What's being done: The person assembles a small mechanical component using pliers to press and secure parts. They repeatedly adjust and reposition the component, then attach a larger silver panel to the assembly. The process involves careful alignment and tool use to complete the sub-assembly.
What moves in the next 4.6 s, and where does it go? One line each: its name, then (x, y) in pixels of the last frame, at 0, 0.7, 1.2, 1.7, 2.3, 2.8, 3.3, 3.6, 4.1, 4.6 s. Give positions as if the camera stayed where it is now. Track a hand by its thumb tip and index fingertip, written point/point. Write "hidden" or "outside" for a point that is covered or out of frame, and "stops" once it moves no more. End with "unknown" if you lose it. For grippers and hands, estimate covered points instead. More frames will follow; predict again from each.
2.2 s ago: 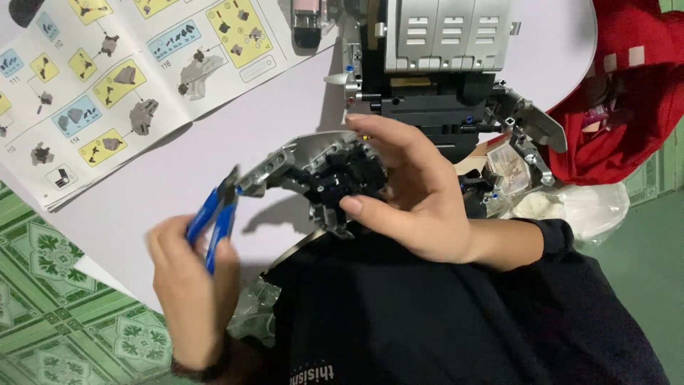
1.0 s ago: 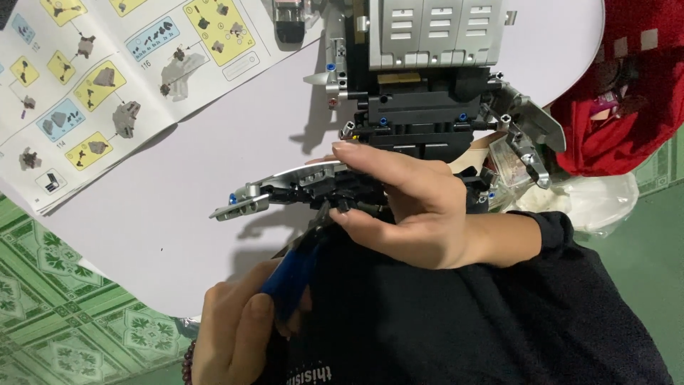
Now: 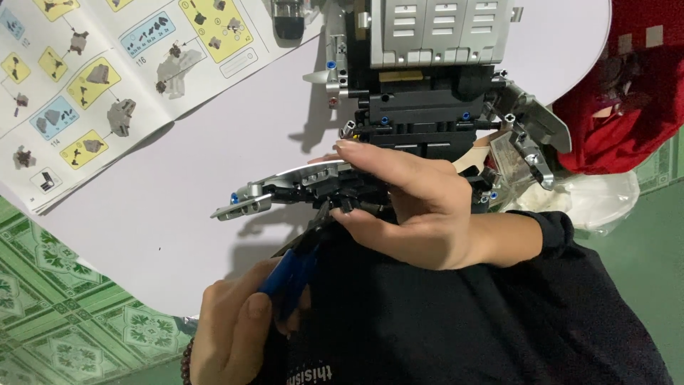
blue-handled cutting pliers: (294, 268) (295, 269) (286, 272) (281, 282) (276, 277) (276, 276) (281, 272) (286, 268) (286, 277) (282, 268)
silver and black brick sub-assembly: (310, 187) (312, 190) (310, 195) (304, 201) (311, 190) (310, 192) (313, 187) stops
left hand: (264, 289)/(308, 268) (264, 286)/(309, 275) (249, 295)/(288, 314) (244, 309)/(267, 298) (234, 309)/(250, 287) (228, 297)/(256, 290) (246, 296)/(268, 290) (251, 302)/(274, 286) (246, 309)/(273, 303) (247, 300)/(272, 292)
right hand: (341, 223)/(351, 154) (341, 222)/(348, 154) (338, 223)/(337, 166) (338, 228)/(335, 181) (336, 219)/(341, 157) (335, 222)/(338, 159) (333, 226)/(340, 154) (334, 226)/(343, 149) (339, 226)/(348, 138) (336, 227)/(346, 146)

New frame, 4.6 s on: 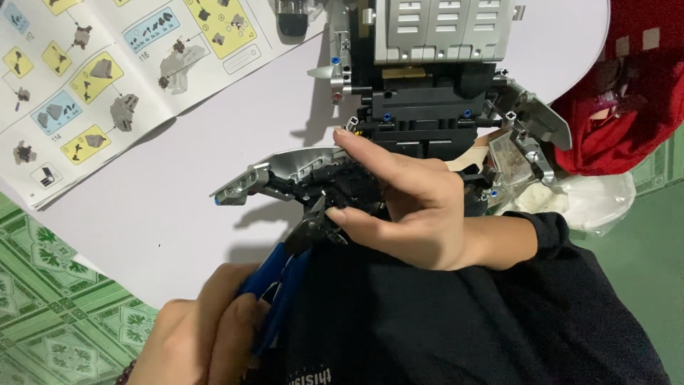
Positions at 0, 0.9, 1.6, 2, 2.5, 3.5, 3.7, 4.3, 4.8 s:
blue-handled cutting pliers: (282, 265) (253, 289) (191, 277) (175, 169) (179, 164) stops
silver and black brick sub-assembly: (315, 180) (315, 185) (325, 225) (315, 198) (295, 309) outside outside (307, 243) (274, 182)
left hand: (248, 297)/(272, 289) (195, 306)/(233, 308) (160, 304)/(190, 258) (205, 201)/(139, 165) (311, 303)/(267, 268) (301, 380)/(319, 355) outside (293, 280)/(286, 223) (268, 204)/(204, 115)
right hand: (336, 224)/(347, 143) (331, 222)/(337, 149) (372, 265)/(365, 162) (358, 234)/(353, 163) (345, 332)/(320, 329) (381, 359)/outside outside (331, 279)/(332, 300) (328, 233)/(313, 136)

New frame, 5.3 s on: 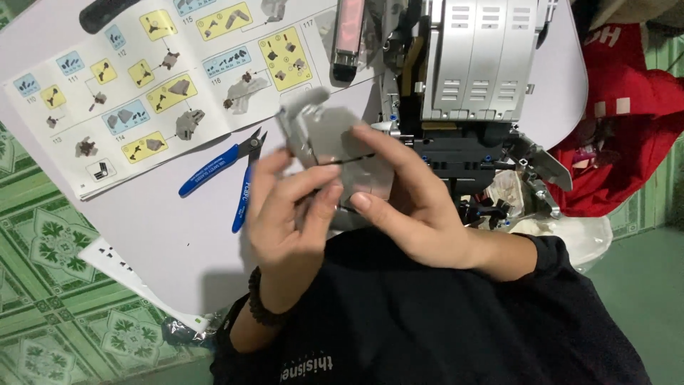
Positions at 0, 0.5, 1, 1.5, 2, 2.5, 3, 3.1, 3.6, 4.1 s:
silver and black brick sub-assembly: (340, 158) (339, 159) (333, 174) (361, 162) (447, 200) (389, 192) (391, 195) (387, 194) (364, 204) (364, 187)
small silver panel piece: hidden hidden hidden hidden hidden hidden hidden hidden (306, 290) (305, 245)
left hand: (338, 192)/(332, 172) (333, 215)/(335, 194) (341, 213)/(334, 194) (305, 223)/(304, 207) (358, 239)/(351, 214) (360, 238)/(352, 214) (363, 256)/(351, 229) (362, 264)/(349, 236) (274, 274)/(300, 248) (280, 247)/(271, 219)
right hand: (361, 205)/(359, 136) (360, 207)/(356, 144) (354, 214)/(356, 176) (368, 214)/(395, 157) (438, 251)/(485, 213) (411, 237)/(424, 177) (426, 235)/(406, 153) (428, 235)/(403, 154) (414, 210)/(346, 167) (411, 193)/(348, 172)

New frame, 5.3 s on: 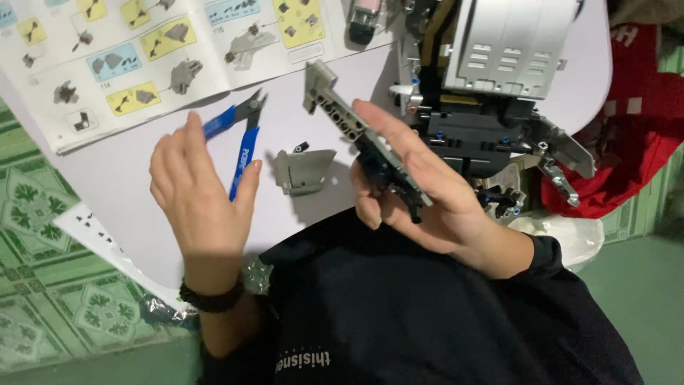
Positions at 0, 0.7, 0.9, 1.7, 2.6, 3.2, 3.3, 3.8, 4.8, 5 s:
blue-handled cutting pliers: (237, 132) (331, 246) (335, 246) (333, 245) (312, 252) (282, 260) (266, 274) (288, 285) (298, 287) (298, 287)
silver and black brick sub-assembly: (363, 141) (379, 151) (379, 154) (375, 159) (364, 168) (358, 183) (357, 188) (360, 208) (379, 204) (380, 206)
left hand: (255, 162)/(194, 118) (326, 288)/(312, 230) (327, 292)/(317, 224) (324, 290)/(314, 225) (288, 294)/(282, 243) (266, 311)/(246, 253) (252, 310)/(239, 271) (247, 292)/(220, 286) (252, 298)/(236, 287) (253, 307)/(241, 292)
right hand: (402, 160)/(351, 108) (407, 177)/(374, 102) (404, 185)/(378, 104) (407, 187)/(374, 111) (404, 182)/(358, 126) (400, 172)/(340, 146) (422, 170)/(329, 165) (424, 287)/(344, 161) (438, 288)/(362, 151) (442, 289)/(362, 157)

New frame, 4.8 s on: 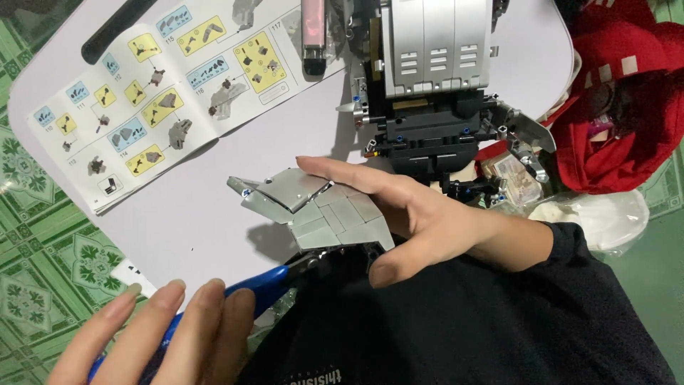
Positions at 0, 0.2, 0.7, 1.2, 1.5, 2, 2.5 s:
blue-handled cutting pliers: (262, 291) (262, 292) (266, 303) (271, 293) (273, 294) (269, 308) (269, 302)
left hand: (239, 307)/(216, 297) (240, 315)/(222, 301) (231, 318)/(226, 308) (260, 332)/(239, 274) (247, 320)/(229, 279) (257, 354)/(230, 299) (263, 364)/(229, 298)
right hand: (383, 279)/(304, 165) (386, 279)/(305, 170) (390, 277)/(307, 166) (375, 279)/(307, 154) stops

